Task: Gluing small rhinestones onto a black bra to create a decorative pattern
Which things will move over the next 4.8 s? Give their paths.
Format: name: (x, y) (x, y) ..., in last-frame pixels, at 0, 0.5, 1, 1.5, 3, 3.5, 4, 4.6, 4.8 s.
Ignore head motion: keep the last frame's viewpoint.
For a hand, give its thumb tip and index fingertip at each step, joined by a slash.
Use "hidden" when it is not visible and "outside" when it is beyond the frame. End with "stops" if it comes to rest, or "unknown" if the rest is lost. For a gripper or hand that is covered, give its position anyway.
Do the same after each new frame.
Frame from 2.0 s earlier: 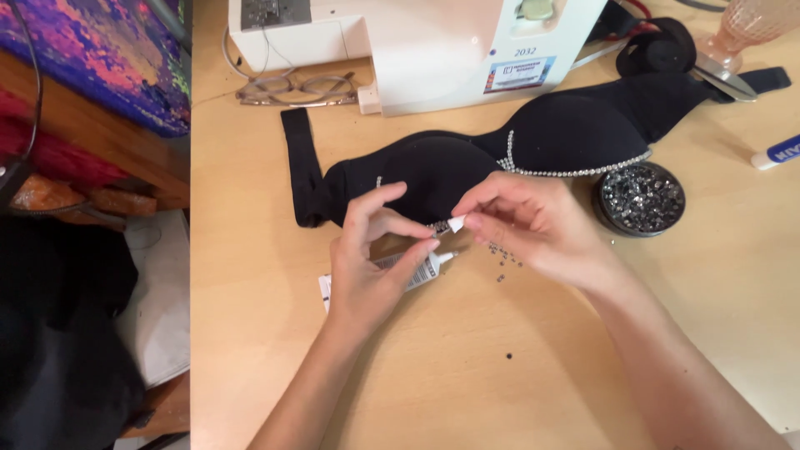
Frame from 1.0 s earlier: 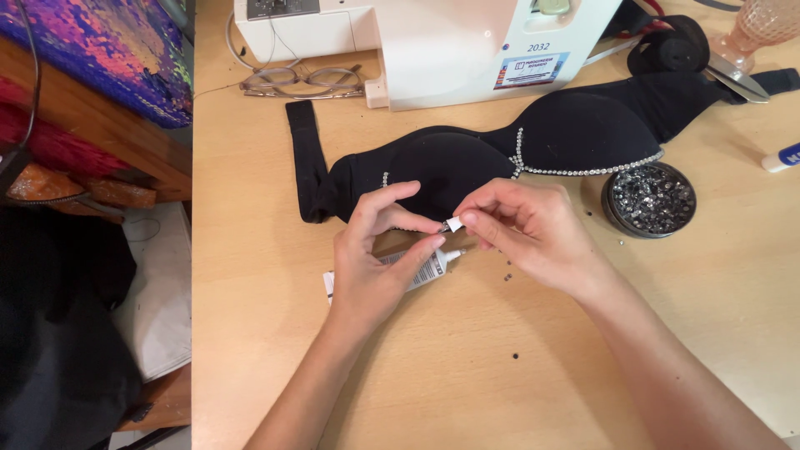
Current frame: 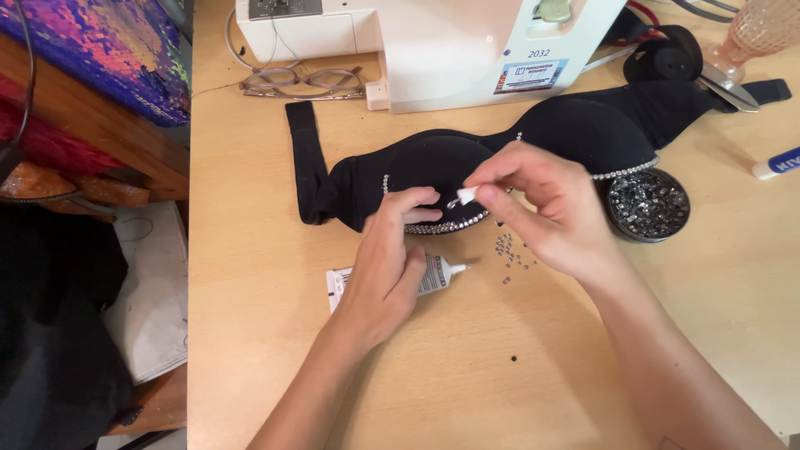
small white glue cap with pin: (468, 195) (467, 218) (468, 221) (466, 220) (484, 205) (466, 199) (457, 209) (469, 197) (461, 202)
small rhinestone: (451, 204) (455, 226) hidden hidden hidden hidden hidden hidden hidden
left hand: (413, 260)/(435, 193) (415, 272)/(443, 208) (417, 259)/(440, 224) (418, 259)/(445, 232) (430, 264)/(456, 230) (420, 260)/(442, 219) (421, 260)/(436, 205) stops
right hand: (482, 188)/(472, 185) (473, 214)/(467, 213) (469, 213)/(467, 216) (471, 214)/(471, 219) (493, 196)/(491, 201) (479, 192)/(472, 191) (473, 204)/(464, 207) (482, 194)/(478, 186) (478, 198)/(470, 195)

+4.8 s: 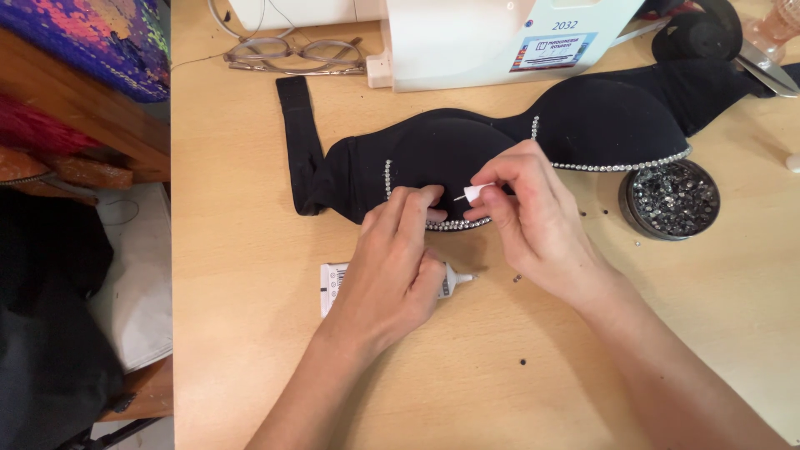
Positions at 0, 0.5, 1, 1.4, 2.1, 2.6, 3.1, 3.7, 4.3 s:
white glue tube: (394, 284) (394, 284) (394, 284) (394, 284) (394, 284) (370, 280) (354, 265) stops
small white glue cap with pin: (474, 193) (458, 205) (530, 194) (504, 272) (493, 276) (503, 247) (449, 251) stops
left hand: (423, 257)/(445, 200) (425, 253)/(447, 199) (431, 232)/(446, 201) (438, 229)/(451, 203) (443, 236)/(451, 211) (406, 230)/(403, 213) (333, 222)/(355, 206) stops
right hand: (493, 188)/(483, 184) (474, 208)/(472, 191) (546, 185)/(545, 190) (511, 281)/(503, 267) (500, 284)/(494, 271) (512, 248)/(509, 243) (455, 247)/(453, 236) stops

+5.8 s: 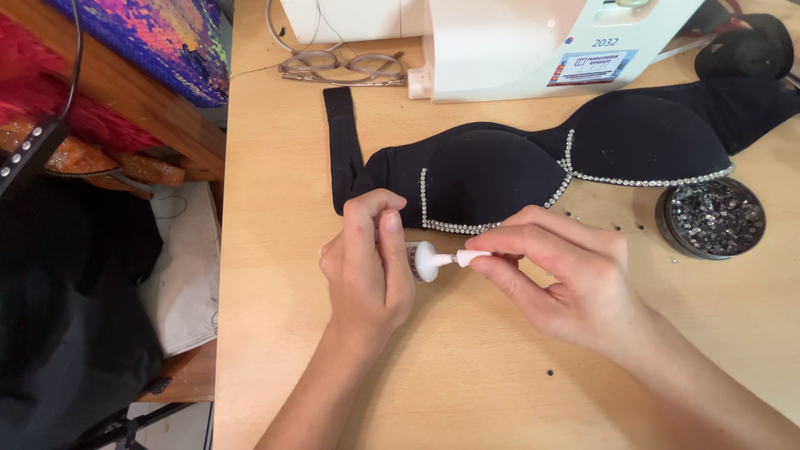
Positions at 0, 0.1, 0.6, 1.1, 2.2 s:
white glue tube: (394, 261) (394, 261) (395, 268) (399, 276) (370, 283)
small white glue cap with pin: (469, 257) (467, 257) (451, 265) (462, 264) (450, 274)
left hand: (385, 217)/(398, 205) (386, 217)/(399, 205) (405, 219)/(415, 210) (428, 221)/(434, 213) (438, 237)/(442, 203)
right hand: (474, 257)/(473, 243) (472, 256)/(470, 245) (458, 250)/(498, 276) (469, 253)/(482, 285) (446, 248)/(478, 294)

